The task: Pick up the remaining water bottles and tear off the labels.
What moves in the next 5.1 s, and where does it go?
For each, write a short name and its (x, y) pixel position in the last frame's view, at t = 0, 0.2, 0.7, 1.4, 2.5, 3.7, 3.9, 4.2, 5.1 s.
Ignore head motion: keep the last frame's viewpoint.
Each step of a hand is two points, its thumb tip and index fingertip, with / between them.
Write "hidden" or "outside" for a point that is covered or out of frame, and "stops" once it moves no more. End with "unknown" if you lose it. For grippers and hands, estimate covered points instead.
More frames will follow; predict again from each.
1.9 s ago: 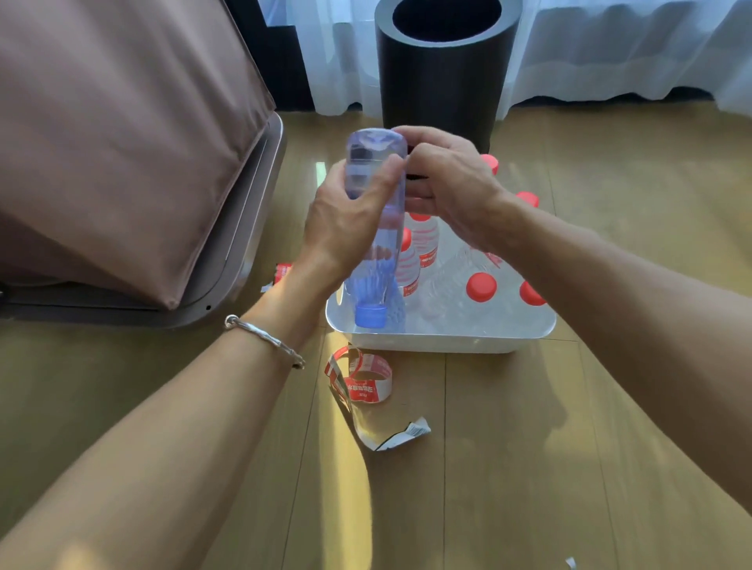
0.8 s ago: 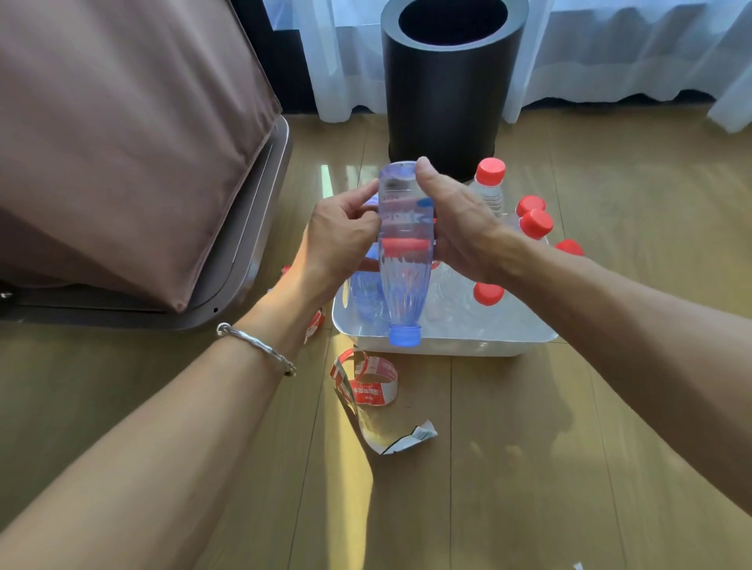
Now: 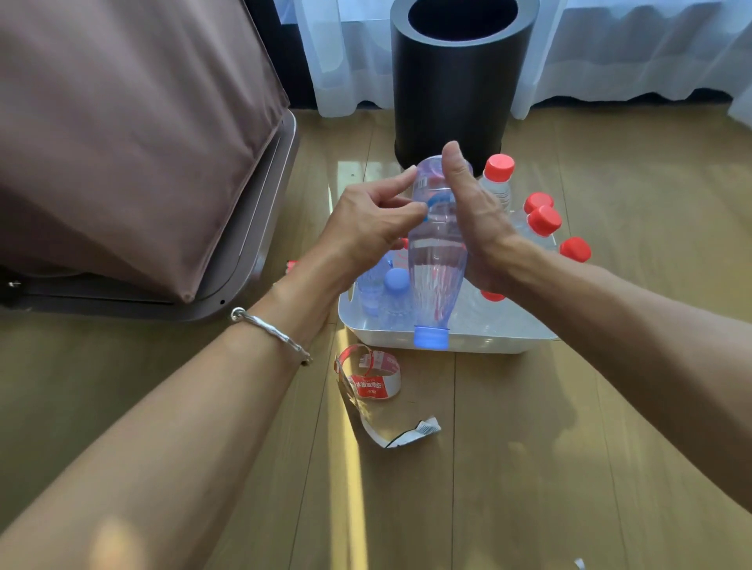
small blue-capped water bottle: (438, 249) (440, 249) (438, 262) (438, 265) (434, 276) (427, 250) (430, 257) (427, 264) (433, 252)
left hand: (421, 208)/(416, 169) (417, 223)/(417, 170) (426, 226)/(401, 166) (416, 243)/(414, 173) (406, 252)/(416, 194) (408, 184)/(432, 171) (411, 190)/(438, 176) (383, 201)/(414, 180) (395, 217)/(404, 171)
right hand: (443, 148)/(409, 183) (445, 150)/(411, 185) (419, 167)/(406, 201) (414, 170)/(406, 197) (407, 183)/(406, 209) (422, 156)/(414, 166) (423, 160)/(414, 176) (415, 163)/(389, 193) (426, 154)/(386, 213)

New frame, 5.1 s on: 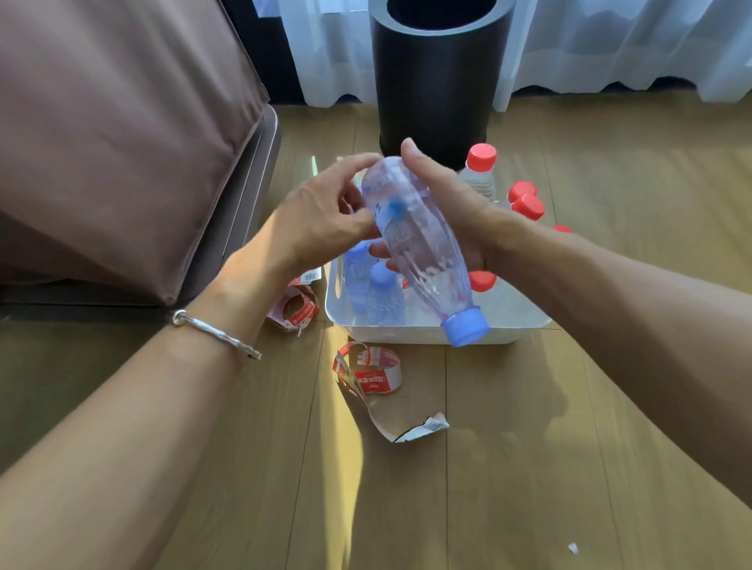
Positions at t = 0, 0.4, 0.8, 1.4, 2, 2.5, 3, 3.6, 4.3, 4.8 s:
small blue-capped water bottle: (417, 244) (424, 253) (368, 135) (390, 141) (384, 151) (384, 148) (376, 154) (373, 152) (381, 156) (417, 184)
left hand: (377, 210)/(385, 163) (393, 279)/(419, 170) (392, 163)/(364, 213) (394, 237)/(364, 185) (418, 220)/(370, 165) (428, 212)/(368, 161) (421, 203)/(359, 170) (420, 200)/(358, 171) (426, 207)/(360, 171) (424, 228)/(391, 177)
right hand: (405, 145)/(367, 206) (411, 148)/(366, 240) (397, 130)/(365, 177) (381, 181)/(369, 168) (376, 190)/(360, 183) (384, 183)/(374, 175) (384, 189)/(378, 185) (386, 189)/(373, 179) (379, 195)/(368, 176) (385, 148)/(391, 123)

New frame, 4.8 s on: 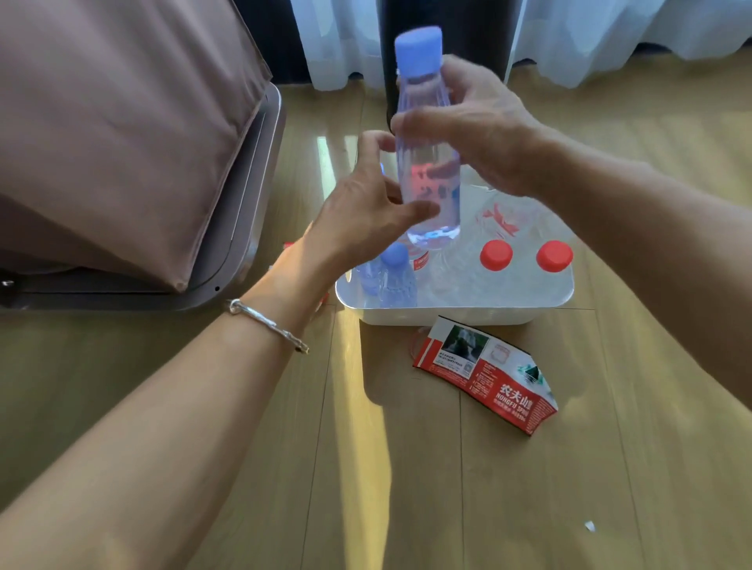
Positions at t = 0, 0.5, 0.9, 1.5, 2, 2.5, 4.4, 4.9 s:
small blue-capped water bottle: (428, 159) (434, 278) stops
large purple-capped water bottle: hidden (374, 200) (374, 200) (374, 200) (367, 199) (350, 118) (357, 169) (415, 141)
colorful blue bottle label: hidden hidden hidden hidden (374, 228) (355, 153) (371, 119) (411, 114)
left hand: (435, 206)/(400, 154) (362, 232)/(355, 199) (371, 231)/(358, 220) (371, 194)/(356, 147) (363, 163)/(345, 150) outside/(298, 5) (251, 64)/(349, 115) (465, 109)/(426, 104)
right hand: (394, 121)/(399, 94) (398, 176)/(398, 183) (414, 204)/(409, 210) (427, 226)/(418, 232) (428, 231)/(420, 239) (377, 186)/(406, 95) (389, 108)/(381, 120) unknown

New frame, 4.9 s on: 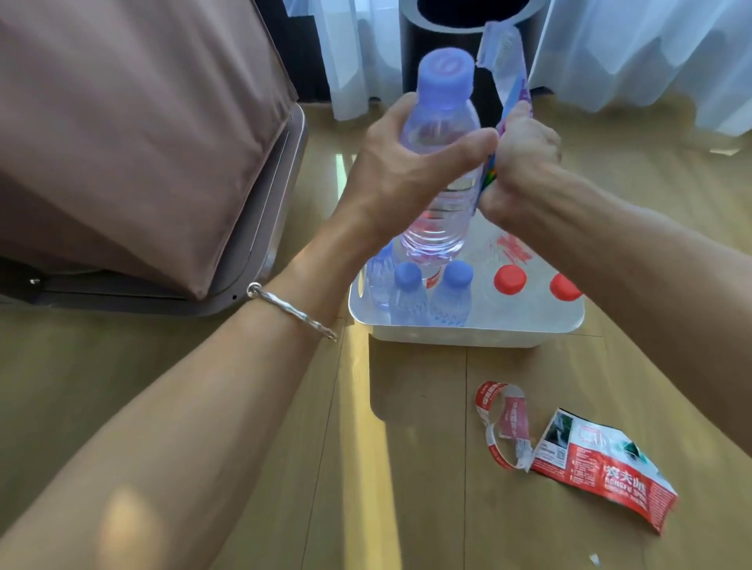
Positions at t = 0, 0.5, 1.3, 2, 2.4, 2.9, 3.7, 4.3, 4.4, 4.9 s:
large purple-capped water bottle: (441, 170) (438, 188) (394, 138) (385, 192) (395, 227) stops
colorful blue bottle label: (437, 144) (470, 141) (330, 111) (348, 220) (343, 251) (336, 296) stops
small blue-capped water bottle: (380, 276) (380, 276) (380, 276) (380, 276) (381, 265) (358, 188) (382, 176) (365, 201) (363, 201) (363, 177)
left hand: (488, 142)/(451, 135) (451, 115)/(450, 128) (311, 52)/(305, 68) (360, 255)/(363, 217) (399, 264)/(380, 259) (356, 123)/(331, 159) (352, 113)/(392, 146) (377, 126)/(345, 162) (368, 132)/(341, 165) (348, 123)/(345, 134)

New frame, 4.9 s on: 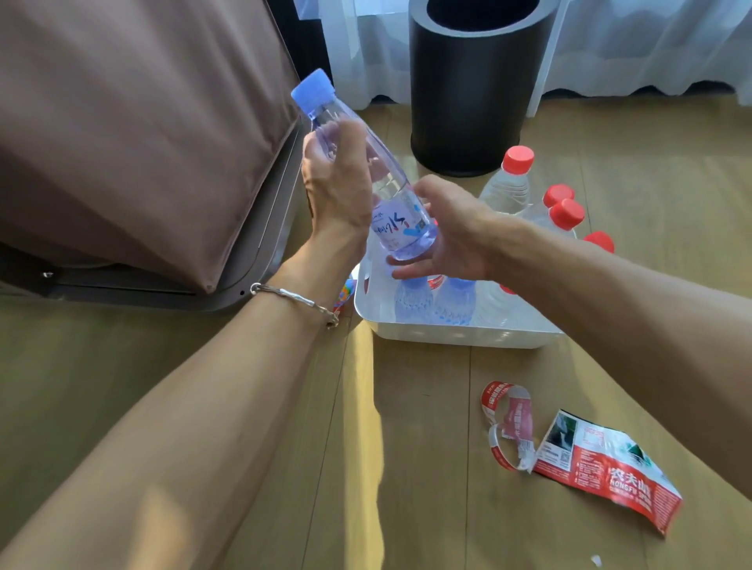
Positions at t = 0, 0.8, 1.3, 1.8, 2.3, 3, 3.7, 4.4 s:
small blue-capped water bottle: (372, 174) (385, 143) (395, 137) (386, 136) (400, 132) (400, 137) (372, 130) (365, 166)
left hand: (357, 123)/(354, 134) (384, 127)/(392, 125) (396, 123)/(401, 120) (366, 120)/(379, 128) (372, 119)/(389, 125) (379, 112)/(393, 130) (365, 84)/(370, 115) (380, 136)/(373, 131)
right hand: (401, 204)/(395, 216) (430, 150)/(423, 149) (426, 179)/(442, 140) (419, 154)/(454, 111) (436, 143)/(451, 124) (436, 149)/(439, 138) (404, 162)/(399, 165) (424, 232)/(413, 235)

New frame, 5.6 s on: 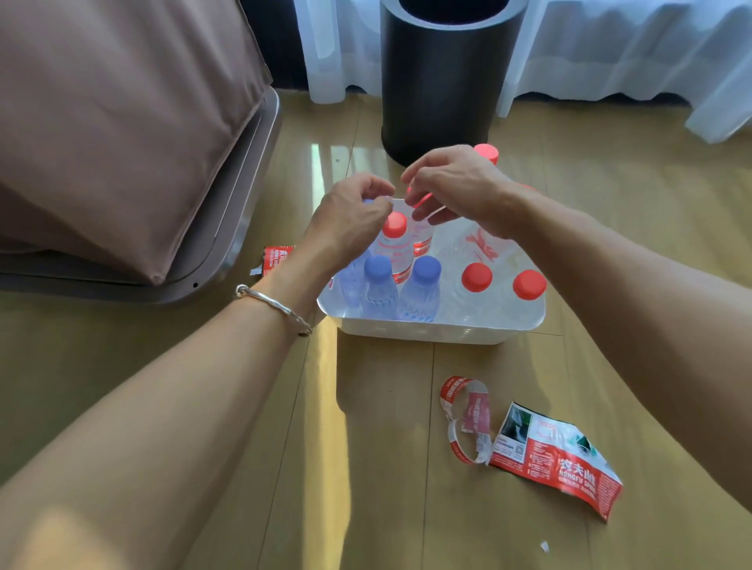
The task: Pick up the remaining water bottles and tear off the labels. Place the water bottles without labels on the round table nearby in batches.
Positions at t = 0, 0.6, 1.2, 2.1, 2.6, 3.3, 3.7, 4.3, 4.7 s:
clear red-capped water bottle: (481, 170) (481, 170) (481, 170) (481, 170) (481, 170) (481, 170) (481, 170) (466, 156) outside
clear red-capped water bottle: (490, 241) (490, 241) (490, 241) (490, 241) (490, 241) (490, 241) (503, 236) (482, 218) outside
left hand: (384, 193)/(392, 186) (400, 176)/(411, 175) (408, 201)/(422, 201) (406, 187)/(403, 180) (537, 140)/(520, 125) (560, 91)/(536, 101) (473, 143)/(474, 132) (478, 150)/(466, 150) outside
right hand: (413, 179)/(399, 184) (410, 195)/(401, 208) (418, 211)/(408, 216) (404, 246)/(410, 224) (513, 188)/(504, 175) (666, 157)/(633, 163) (517, 204)/(528, 208) (491, 176)/(496, 186) outside

